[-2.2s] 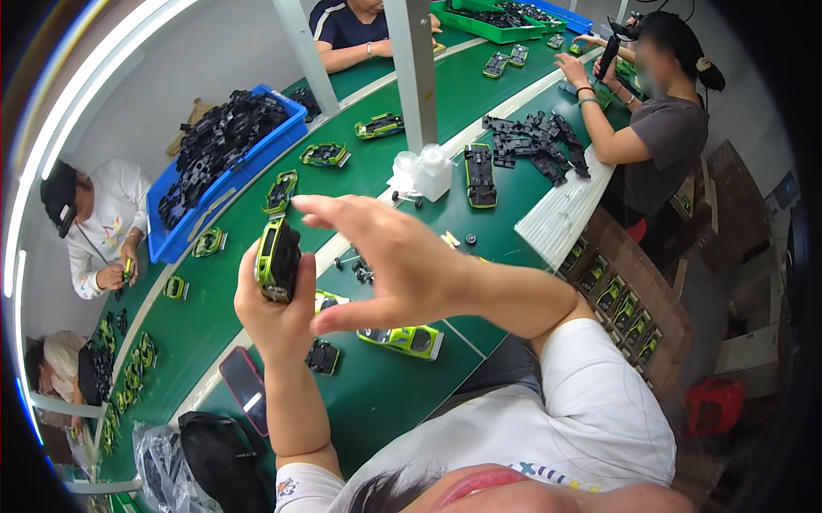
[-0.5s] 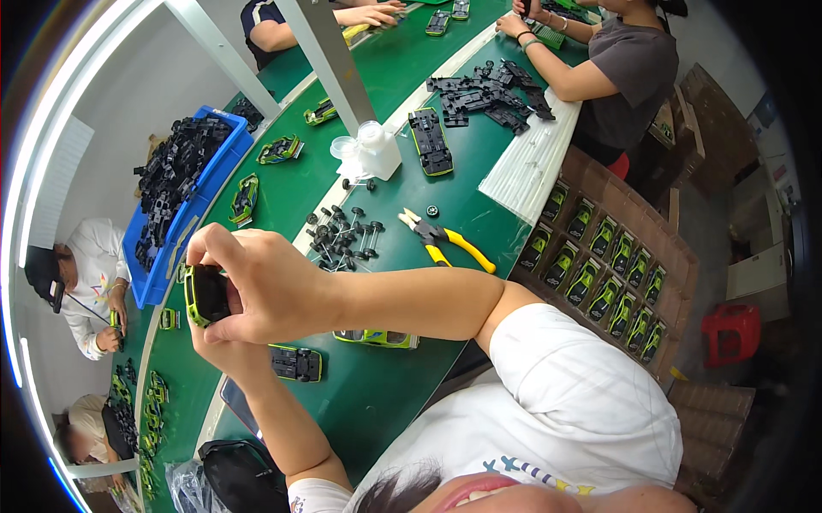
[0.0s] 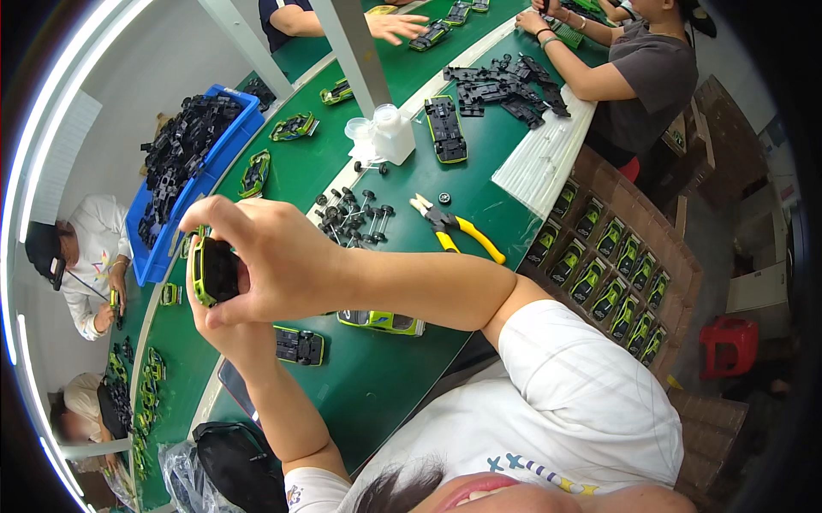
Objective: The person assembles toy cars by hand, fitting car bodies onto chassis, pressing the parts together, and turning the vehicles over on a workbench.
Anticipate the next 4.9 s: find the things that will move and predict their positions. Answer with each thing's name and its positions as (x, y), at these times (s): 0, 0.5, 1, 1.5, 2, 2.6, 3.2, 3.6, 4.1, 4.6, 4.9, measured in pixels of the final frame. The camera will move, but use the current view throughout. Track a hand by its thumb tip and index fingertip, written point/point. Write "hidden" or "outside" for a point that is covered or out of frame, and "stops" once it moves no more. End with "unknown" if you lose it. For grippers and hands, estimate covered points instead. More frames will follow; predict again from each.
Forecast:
lime green toy car with black chassis: (214, 269) (210, 266) (215, 271) (216, 257) (200, 269) (199, 265) (213, 257) (213, 256) (200, 283) (220, 273) (221, 270)
left hand: (240, 263)/(191, 244) (241, 263)/(194, 241) (243, 261)/(186, 240) (244, 257)/(181, 238) (281, 229)/(224, 186) (316, 204)/(264, 153) (245, 257)/(182, 233) (242, 254)/(182, 242) (221, 268)/(185, 255) (242, 263)/(205, 240) (246, 258)/(216, 243)
right hand: (216, 319)/(192, 226) (209, 317)/(203, 227) (215, 325)/(185, 222) (220, 309)/(200, 216) (210, 318)/(195, 228) (206, 320)/(195, 234) (216, 307)/(208, 215) (215, 315)/(206, 218) (298, 386)/(232, 286) (335, 349)/(281, 264) (358, 329)/(307, 257)

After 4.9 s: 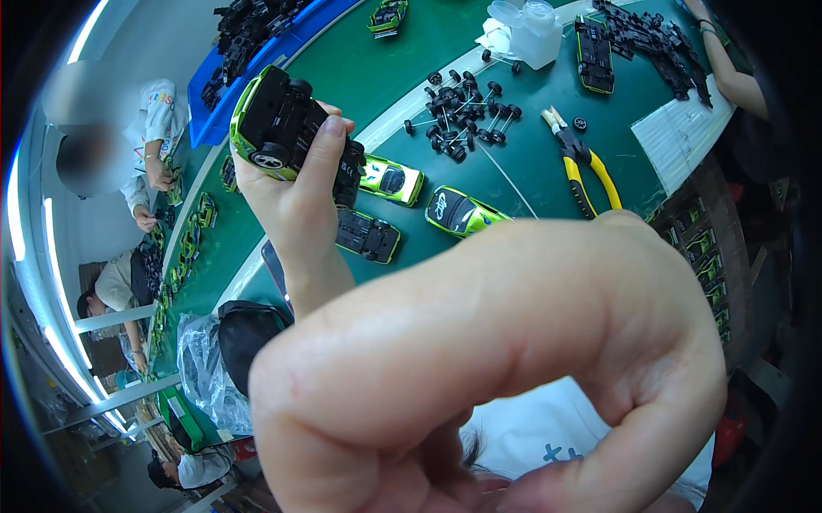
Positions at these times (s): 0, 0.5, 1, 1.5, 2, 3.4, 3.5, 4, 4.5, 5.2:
lime green toy car with black chassis: (293, 131) (281, 142) (303, 131) (308, 123) (328, 152) (309, 120) (317, 123) (291, 130) (291, 122) (278, 150)
left hand: (334, 119)/(292, 95) (323, 126)/(280, 104) (345, 119)/(303, 94) (357, 114)/(309, 83) (313, 145)/(342, 68) (375, 131)/(303, 63) (376, 127)/(286, 65) (360, 119)/(268, 73) (293, 113)/(268, 79) (280, 140)/(252, 101)
right hand: (540, 273)/(505, 120) (581, 266)/(552, 123) (585, 237)/(561, 147) (532, 231)/(452, 166) (365, 61)/(284, 20) (292, 215)/(253, 51) (288, 216)/(258, 46) (284, 182)/(266, 39) (286, 181)/(276, 47) (275, 223)/(250, 80)

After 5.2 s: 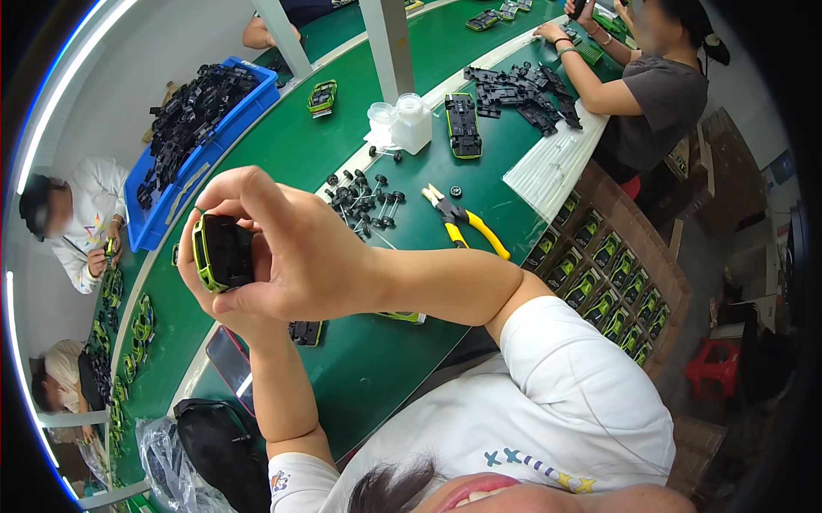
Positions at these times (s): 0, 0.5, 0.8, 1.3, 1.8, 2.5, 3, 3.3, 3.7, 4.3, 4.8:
lime green toy car with black chassis: (224, 253) (225, 245) (229, 234) (233, 227) (230, 222) (239, 248) (242, 253) (242, 252) (239, 216) (234, 221) (263, 184)
left hand: (223, 245)/(199, 213) (255, 231)/(196, 211) (265, 222)/(203, 205) (272, 221)/(211, 202) (268, 214)/(217, 198) (235, 236)/(240, 197) (237, 250)/(243, 185) (240, 250)/(243, 186) (275, 225)/(224, 189) (268, 225)/(202, 203) (287, 213)/(203, 194)
right hand: (227, 307)/(208, 203) (230, 301)/(213, 189) (241, 281)/(219, 166) (241, 276)/(225, 163) (234, 269)/(226, 162) (250, 224)/(218, 150) (293, 164)/(222, 146) (248, 197)/(217, 151) (226, 292)/(223, 160) (232, 265)/(226, 166) (284, 200)/(281, 127)

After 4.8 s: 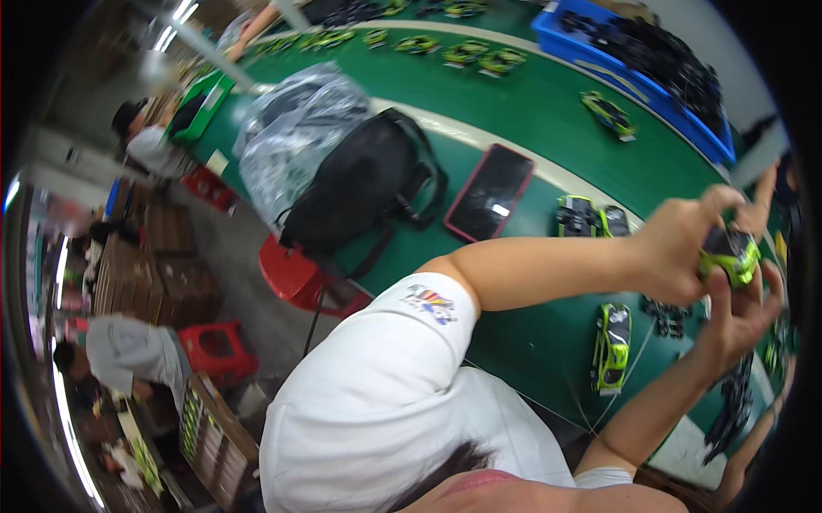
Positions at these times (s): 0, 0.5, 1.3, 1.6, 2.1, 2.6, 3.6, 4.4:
lime green toy car with black chassis: (728, 254) (735, 248) (735, 244) (701, 231) (696, 244) (698, 252) (694, 246) (696, 237)
left hand: (708, 278)/(729, 199) (712, 274)/(722, 197) (714, 270)/(724, 199) (709, 210)/(723, 212) (698, 201)/(720, 217) (712, 202)/(728, 224) (712, 209)/(728, 226) (705, 188)/(725, 226)
right hand: (715, 272)/(756, 259) (724, 265)/(757, 256) (717, 281)/(765, 253) (697, 273)/(769, 247) (699, 257)/(757, 236) unknown

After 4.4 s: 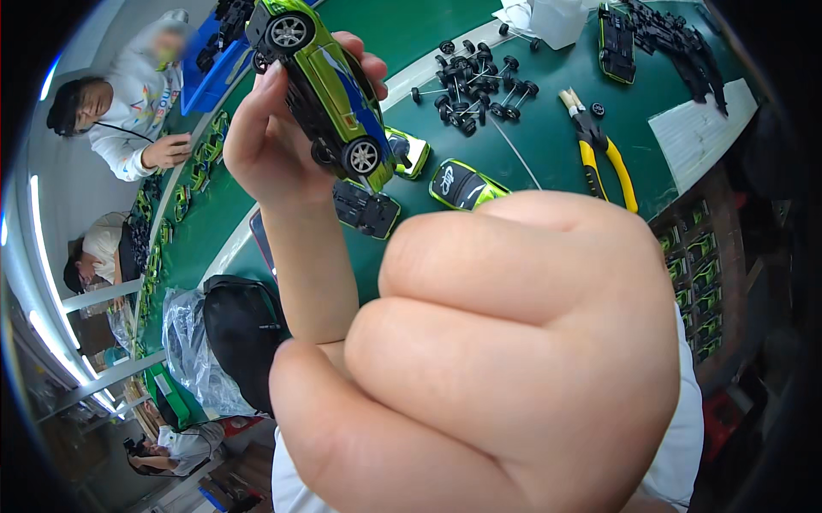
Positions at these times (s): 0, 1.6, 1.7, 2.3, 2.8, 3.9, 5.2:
lime green toy car with black chassis: (324, 92) (326, 74) (327, 74) (320, 71) (350, 115) (369, 112) (327, 131)
left hand: (251, 76)/(323, 30) (397, 70)/(356, 45) (398, 70)/(356, 44) (372, 67)/(343, 44) (382, 97)/(381, 53) (419, 106)/(414, 89) (383, 123)/(338, 73)
right hand: (404, 353)/(355, 328) (317, 127)/outside (314, 126)/outside (318, 117)/(327, 3) (327, 79)/outside (352, 66)/(329, 55) (333, 161)/(273, 126)

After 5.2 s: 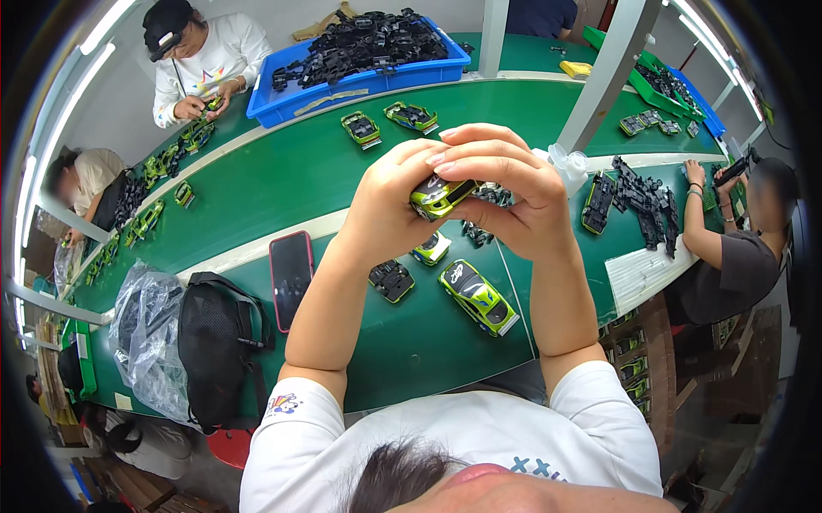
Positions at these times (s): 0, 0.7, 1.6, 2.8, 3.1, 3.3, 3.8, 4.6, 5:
lime green toy car with black chassis: (444, 194) (452, 221) (445, 216) (424, 190) (396, 170) (378, 161) (412, 176) (401, 166) (400, 162)
left hand: (462, 206)/(461, 164) (478, 205)/(485, 191) (459, 195)/(487, 182) (429, 177)/(444, 152) (389, 151)/(410, 117) (367, 140)/(387, 107) (413, 159)/(428, 135) (388, 137)/(412, 123) (376, 124)/(402, 120)
right hand: (447, 212)/(441, 174) (473, 157)/(457, 145) (515, 118)/(479, 124) (566, 125)/(483, 103) (544, 143)/(456, 141) (558, 152)/(465, 161) (582, 168)/(483, 85) (552, 111)/(493, 128) (472, 162)/(455, 134)

